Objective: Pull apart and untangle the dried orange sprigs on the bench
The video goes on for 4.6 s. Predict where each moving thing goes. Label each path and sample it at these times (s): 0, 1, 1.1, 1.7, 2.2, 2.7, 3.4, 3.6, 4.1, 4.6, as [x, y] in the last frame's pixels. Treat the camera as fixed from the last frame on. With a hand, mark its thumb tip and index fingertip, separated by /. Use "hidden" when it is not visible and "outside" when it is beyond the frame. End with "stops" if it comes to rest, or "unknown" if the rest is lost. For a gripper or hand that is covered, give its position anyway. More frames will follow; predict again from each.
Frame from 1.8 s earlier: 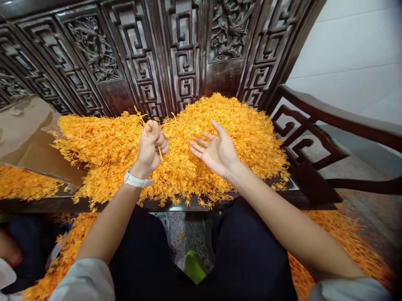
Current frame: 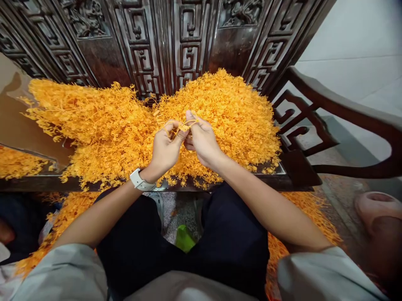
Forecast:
dried orange sprig: [183, 126] [157, 132] [155, 132] [173, 136] [203, 153] [182, 123] [173, 117] [182, 120] [191, 104] [174, 111]
left hand: [194, 127]/[185, 132] [178, 142]/[170, 139] [175, 130]/[165, 133] [194, 139]/[179, 142] [221, 159]/[199, 156] [190, 119]/[181, 123] [183, 121]/[179, 106] [194, 124]/[186, 106] [204, 141]/[198, 135] [194, 121]/[180, 120]
right hand: [183, 108]/[188, 124] [240, 81]/[237, 108] [239, 83]/[237, 104] [182, 122]/[189, 129] [229, 86]/[225, 97] [183, 131]/[185, 132] [198, 121]/[198, 117] [189, 126]/[191, 124] [212, 101]/[206, 110] [197, 116]/[196, 119]

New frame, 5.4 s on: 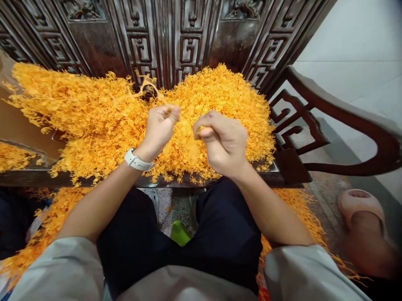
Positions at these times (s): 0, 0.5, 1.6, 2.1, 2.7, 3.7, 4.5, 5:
dried orange sprig: [165, 104] [159, 106] [180, 109] [132, 84] [184, 118] [166, 121] [159, 114] [149, 103]
left hand: [177, 97]/[168, 113] [139, 79]/[145, 99] [167, 98]/[167, 108] [109, 68]/[119, 85] [201, 119]/[201, 123] [171, 123]/[168, 127] [163, 117]/[160, 120] [152, 104]/[147, 107]
right hand: [208, 135]/[193, 146] [220, 87]/[222, 77] [204, 108]/[215, 107] [229, 91]/[236, 81] [216, 83]/[196, 103] [254, 78]/[236, 91] [188, 111]/[198, 123] [231, 93]/[235, 88]

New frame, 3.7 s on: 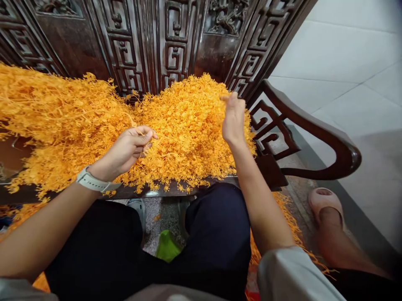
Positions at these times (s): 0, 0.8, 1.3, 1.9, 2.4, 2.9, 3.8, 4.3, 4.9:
dried orange sprig: [150, 134] [143, 127] [131, 115] [150, 132] [132, 123] [125, 119] [124, 103] [149, 120] [126, 112]
left hand: [156, 136]/[152, 140] [147, 130]/[143, 132] [135, 116]/[129, 119] [175, 143]/[168, 143] [158, 136]/[151, 139] [143, 118]/[136, 124] [120, 108]/[118, 105] [149, 110]/[153, 112] [120, 107]/[122, 109]
right hand: [233, 96]/[219, 105] [171, 126]/[183, 136] [214, 108]/[218, 103] [220, 101]/[217, 123] [252, 91]/[240, 118] [223, 72]/[217, 85] [177, 113]/[183, 110] [168, 128]/[170, 138] [207, 102]/[209, 102]

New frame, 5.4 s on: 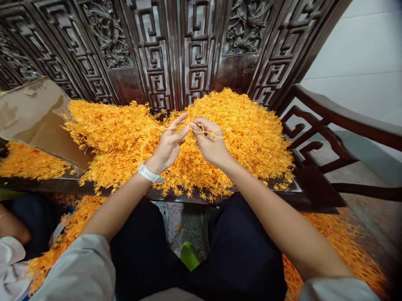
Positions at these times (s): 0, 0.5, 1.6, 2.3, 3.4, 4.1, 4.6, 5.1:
dried orange sprig: [198, 129] [214, 109] [172, 122] [162, 140] hidden hidden hidden hidden
left hand: [187, 127]/[187, 117] [154, 143]/[174, 140] [180, 124]/[182, 131] [162, 111]/[175, 116] [175, 124]/[177, 132] [151, 131]/[151, 126] [146, 125]/[148, 121] [155, 142]/[156, 130]
right hand: [190, 123]/[190, 132] [208, 112]/[209, 114] [210, 113]/[215, 104] [218, 116]/[224, 104] unknown

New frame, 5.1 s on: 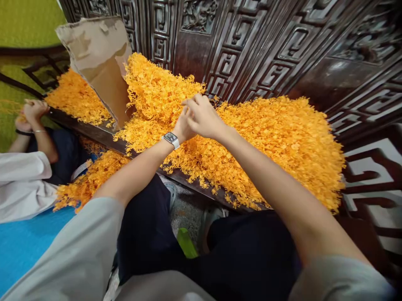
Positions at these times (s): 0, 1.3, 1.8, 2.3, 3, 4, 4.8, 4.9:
dried orange sprig: hidden hidden hidden hidden hidden hidden [272, 99] [292, 98]
small dried orange sprig piece: hidden [193, 117] [187, 120] [193, 123] [383, 140] hidden hidden hidden
left hand: [202, 125]/[207, 112] [196, 121]/[187, 96] [192, 121]/[187, 99] [193, 120]/[183, 97] [207, 115]/[197, 98] [208, 111]/[222, 98] [190, 117]/[182, 87] [189, 117]/[181, 87]
right hand: [185, 115]/[181, 106] [195, 117]/[195, 117] [190, 120]/[191, 121] [198, 127]/[199, 127] outside/[371, 142] [215, 113]/[217, 112] [360, 67]/[343, 93] [397, 61]/[375, 87]

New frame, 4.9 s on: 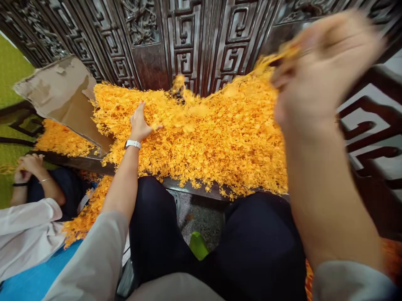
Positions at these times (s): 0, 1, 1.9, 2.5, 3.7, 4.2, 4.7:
dried orange sprig: [229, 88] hidden [226, 109] [224, 107] [221, 110] [220, 121] [162, 90]
left hand: [163, 125]/[147, 101] [218, 103]/[228, 99] [233, 103]/[222, 123] [234, 102]/[219, 122] [233, 96]/[229, 110] [220, 111]/[218, 114] [173, 72]/[172, 99]

